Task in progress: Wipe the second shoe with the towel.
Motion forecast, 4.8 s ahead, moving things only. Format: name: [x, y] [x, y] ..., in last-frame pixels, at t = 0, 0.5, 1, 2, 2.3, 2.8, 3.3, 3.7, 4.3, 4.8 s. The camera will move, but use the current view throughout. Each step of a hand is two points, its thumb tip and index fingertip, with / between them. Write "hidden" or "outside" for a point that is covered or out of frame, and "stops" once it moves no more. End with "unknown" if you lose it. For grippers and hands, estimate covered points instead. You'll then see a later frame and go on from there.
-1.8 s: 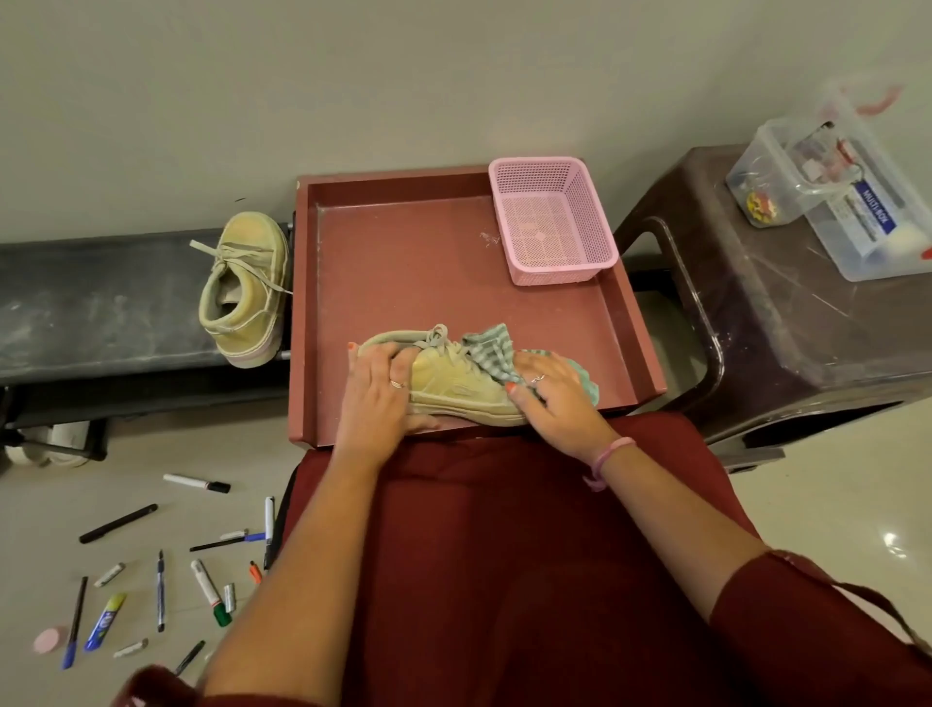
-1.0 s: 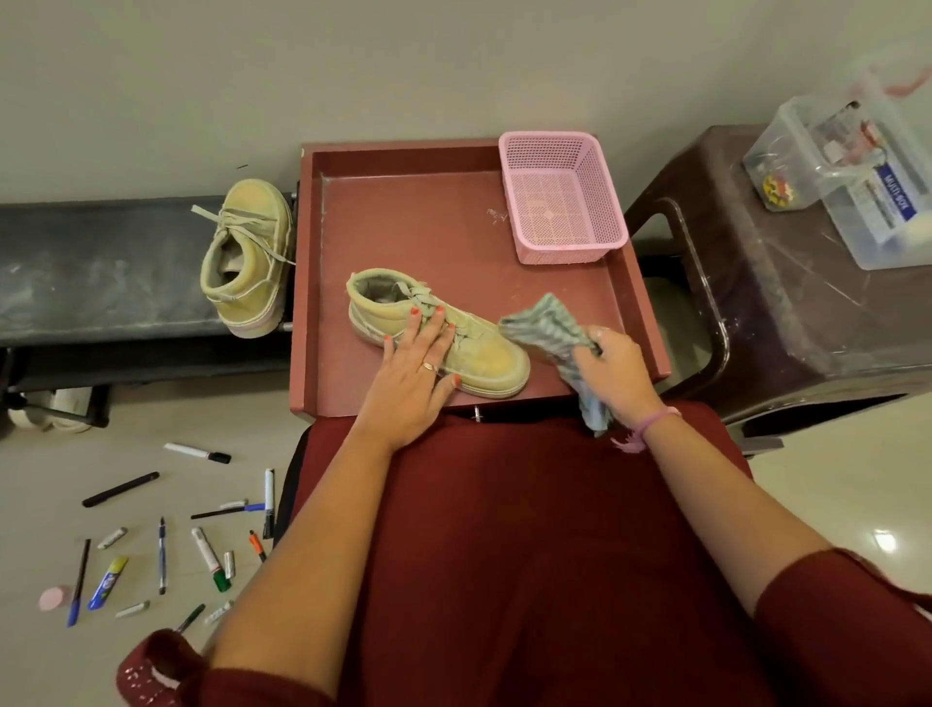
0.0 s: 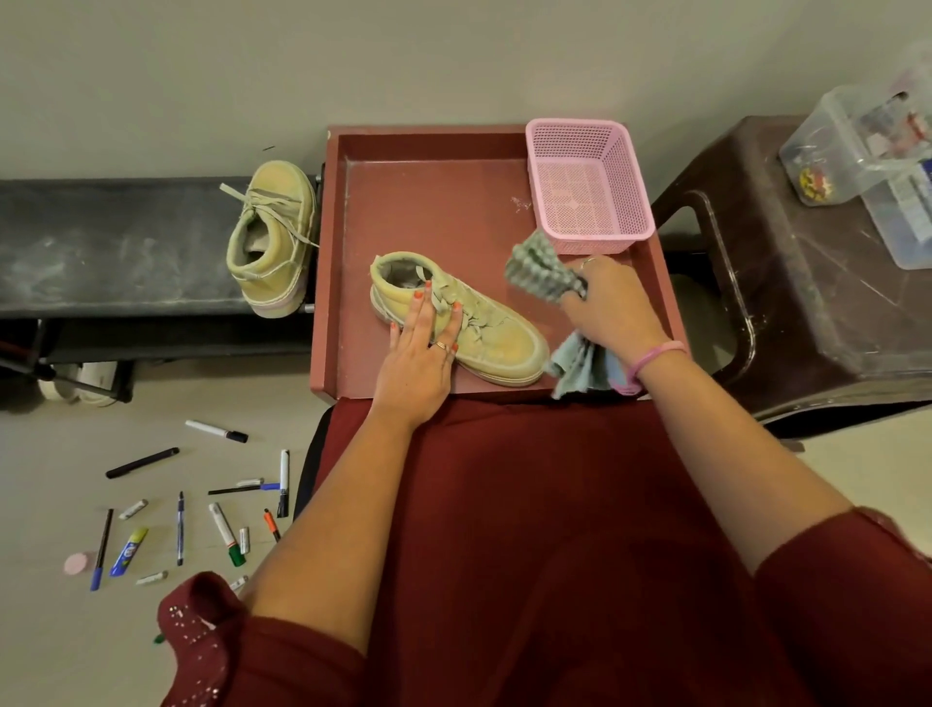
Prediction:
yellow-beige lace-up shoe: [459, 321] [456, 319] [451, 317] [456, 319] [459, 316] [460, 297] [455, 292] [462, 297] [463, 291] [459, 288]
green checked towel: [565, 309] [525, 347] [490, 341] [529, 348] [528, 357] [556, 341] [494, 351] [558, 325] [509, 378] [563, 341]
left hand: [448, 345]/[454, 302] [447, 346]/[451, 303] [445, 349]/[451, 311] [448, 346]/[453, 304] [442, 340]/[457, 299] [486, 362]/[429, 324] [484, 379]/[431, 326] [488, 373]/[434, 324] [495, 390]/[428, 324] [493, 362]/[431, 318]
right hand: [573, 289]/[564, 295] [547, 365]/[514, 346] [522, 372]/[485, 327] [548, 361]/[538, 309] [542, 405]/[532, 335] [563, 342]/[541, 303] [517, 381]/[479, 339] [556, 315]/[535, 276] [541, 390]/[489, 361] [568, 333]/[554, 281]

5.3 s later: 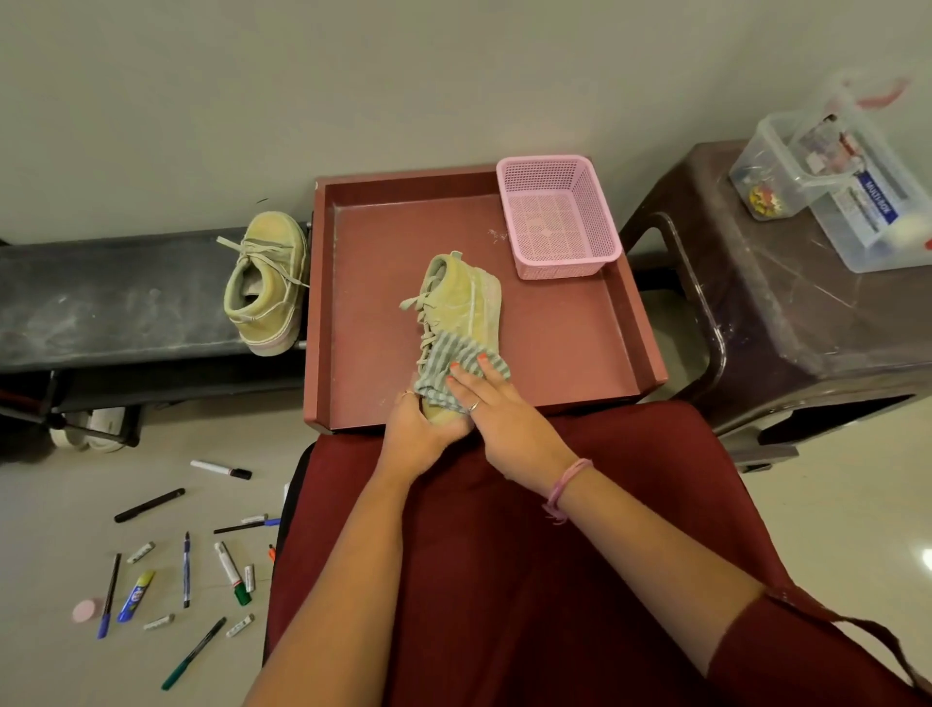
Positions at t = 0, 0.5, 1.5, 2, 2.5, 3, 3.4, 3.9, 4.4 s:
yellow-beige lace-up shoe: [459, 324] [457, 337] [468, 334] [458, 347] [457, 345] [466, 350] [476, 344] stops
green checked towel: [459, 370] [457, 326] [454, 360] [466, 306] [471, 287] [489, 298] [467, 356] [437, 381] [469, 353]
left hand: [473, 419]/[454, 385] [465, 413]/[427, 360] [465, 410]/[444, 361] [463, 408]/[417, 353] [462, 411]/[419, 356] [462, 417]/[421, 353] [461, 422]/[430, 356] [455, 434]/[442, 386] [454, 421]/[423, 356]
right hand: [493, 416]/[450, 366] [504, 341]/[457, 305] [502, 386]/[451, 355] [487, 353]/[469, 304] [489, 318]/[475, 267] [526, 337]/[498, 288] [520, 386]/[479, 346] [461, 411]/[436, 380] [487, 415]/[475, 364]

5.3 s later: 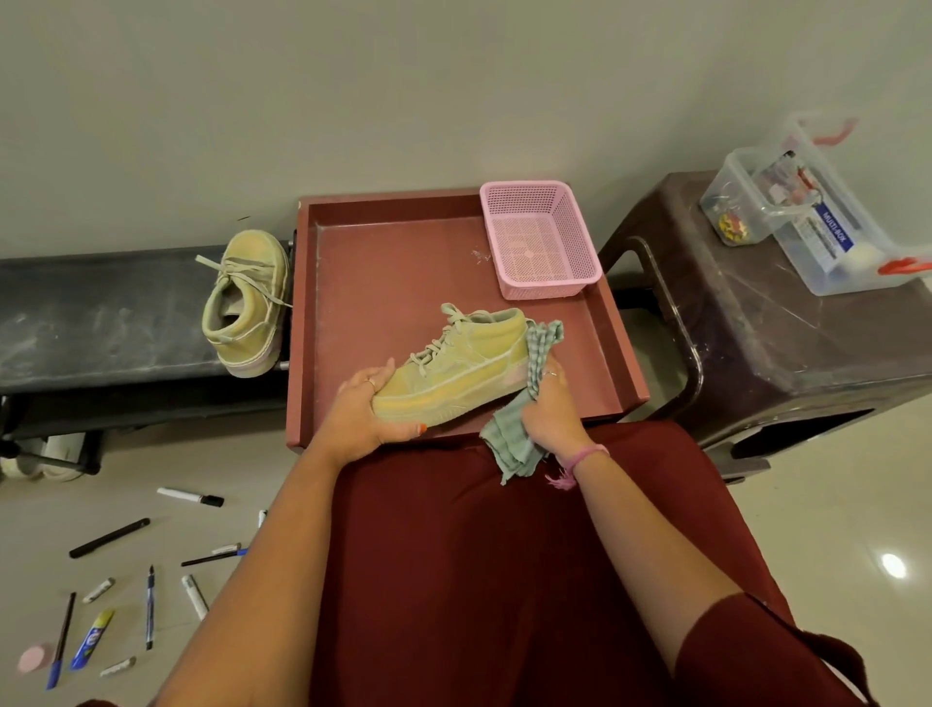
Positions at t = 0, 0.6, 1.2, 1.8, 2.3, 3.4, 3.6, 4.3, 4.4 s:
yellow-beige lace-up shoe: [456, 370] [453, 362] [456, 358] [445, 357] [455, 355] [453, 356] [441, 356] stops
green checked towel: [526, 401] [476, 367] [530, 340] [488, 319] [531, 353] [540, 362] [493, 317] [441, 337] [468, 308]
left hand: [422, 430]/[389, 360] [424, 414]/[398, 361] [426, 419]/[399, 363] [424, 413]/[401, 363] stops
right hand: [537, 410]/[536, 352] [491, 418]/[488, 364] [527, 349]/[511, 329] [498, 371]/[496, 315] [528, 363]/[514, 336] [523, 357]/[508, 348] [485, 370]/[496, 313] [481, 360]/[452, 339] [506, 347]/[476, 310]

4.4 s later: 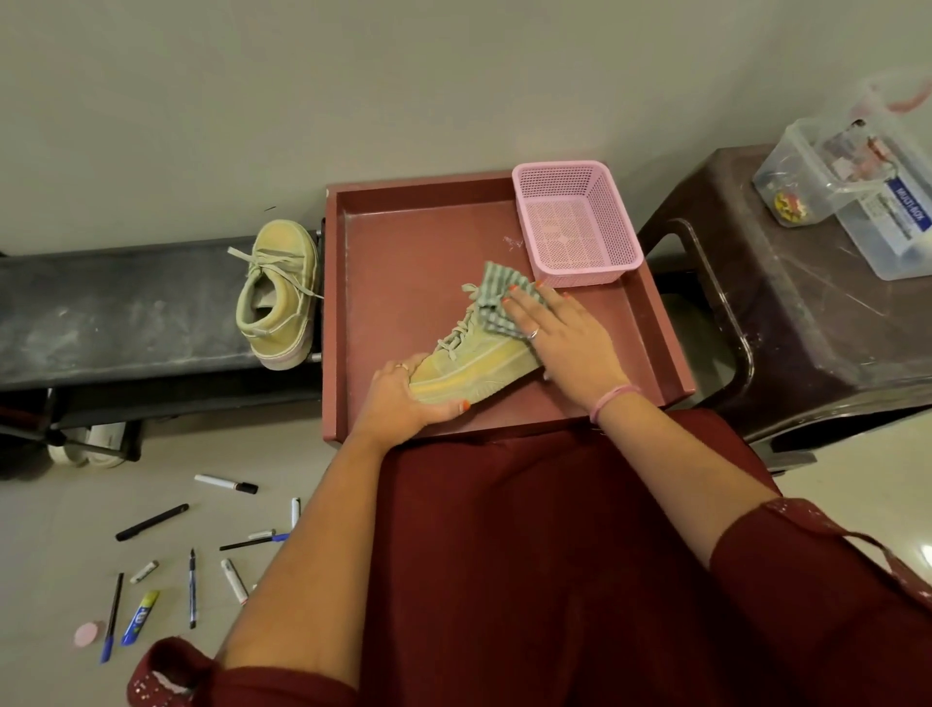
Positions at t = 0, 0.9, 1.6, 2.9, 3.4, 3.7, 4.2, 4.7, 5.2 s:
yellow-beige lace-up shoe: [481, 354] [490, 354] [491, 352] [534, 367] [536, 379] [536, 376] [485, 389] [477, 375] [449, 392]
green checked towel: [505, 299] [574, 340] [576, 387] [568, 331] [562, 360] [576, 349] [496, 384] [518, 344] [461, 345]
left hand: [466, 406]/[438, 359] [457, 413]/[437, 354] [524, 419]/[482, 292] [566, 414]/[532, 325] [571, 441]/[532, 328] [561, 444]/[515, 331] [508, 422]/[497, 373] [502, 453]/[455, 344] [466, 460]/[435, 344]
right hand: [545, 339]/[513, 300] [578, 357]/[547, 308] [527, 369]/[536, 330] [572, 382]/[543, 333] [595, 400]/[572, 346] [592, 356]/[563, 348] [513, 433]/[487, 381] [521, 341]/[498, 355] [468, 372]/[438, 336]

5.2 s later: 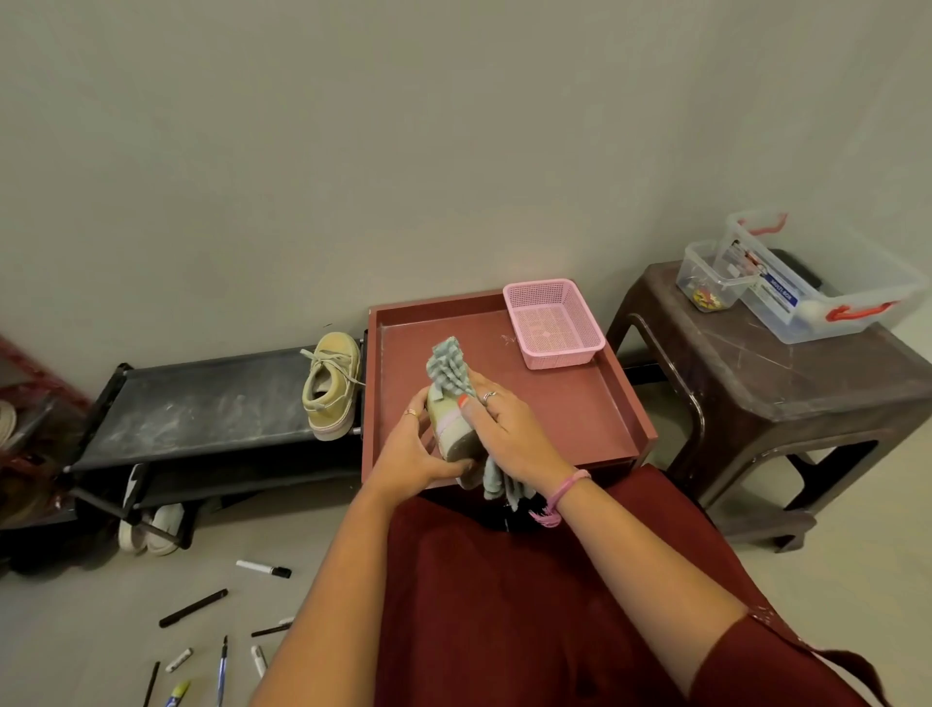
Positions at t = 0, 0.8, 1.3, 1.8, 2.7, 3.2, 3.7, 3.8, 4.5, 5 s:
yellow-beige lace-up shoe: [454, 426] [419, 429] [452, 432] [460, 398] [456, 400] [481, 400] [464, 406] [465, 406] [470, 427] [472, 430]
green checked towel: [459, 383] [417, 397] [516, 486] [487, 379] [453, 361] [525, 413] [479, 404] [473, 397] [514, 422] [522, 417]
left hand: [468, 474]/[444, 394] [463, 455]/[418, 390] [469, 461]/[424, 390] [490, 433]/[457, 368] [485, 428]/[463, 377] [490, 441]/[445, 352] [470, 427]/[434, 406] [469, 427]/[437, 409] [467, 466]/[443, 412] [462, 468]/[441, 419]
right hand: [463, 399]/[445, 380] [422, 413]/[401, 397] [510, 446]/[496, 456] [485, 396]/[470, 376] [460, 384]/[456, 350] [522, 402]/[503, 401] [473, 418]/[485, 388] [469, 424]/[481, 390] [506, 409]/[492, 420] [521, 406]/[514, 402]

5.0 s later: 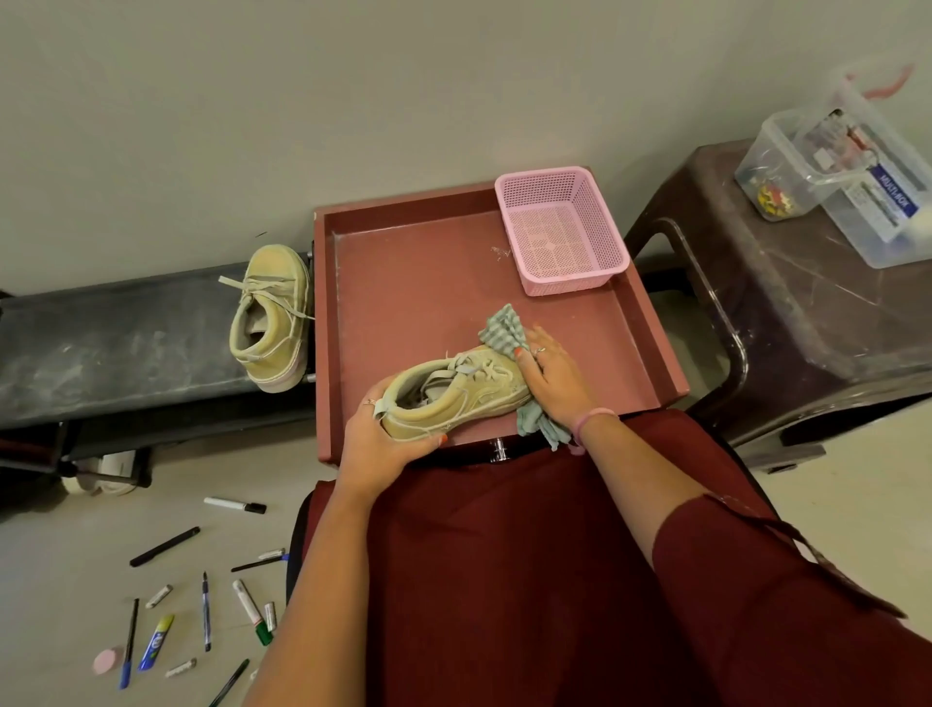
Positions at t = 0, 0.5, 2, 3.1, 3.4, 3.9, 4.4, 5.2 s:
yellow-beige lace-up shoe: [456, 392] [458, 393] [452, 391] [456, 387] [454, 379] [457, 376] [438, 379] [111, 333]
green checked towel: [520, 364] [527, 370] [533, 365] [526, 373] [492, 399] [478, 459] [558, 423] [481, 396]
left hand: [445, 441]/[415, 379] [441, 447]/[409, 392] [442, 448]/[410, 396] [450, 449]/[413, 399] [455, 440]/[416, 399] [457, 445]/[420, 403] [439, 444]/[396, 403] [151, 387]/[79, 390]
right hand: [519, 352]/[509, 343] [530, 360]/[517, 343] [534, 375]/[535, 347] [538, 346]/[534, 338] [512, 371]/[507, 363] [495, 416]/[472, 424] [584, 381]/[548, 383] [500, 353]/[469, 356]

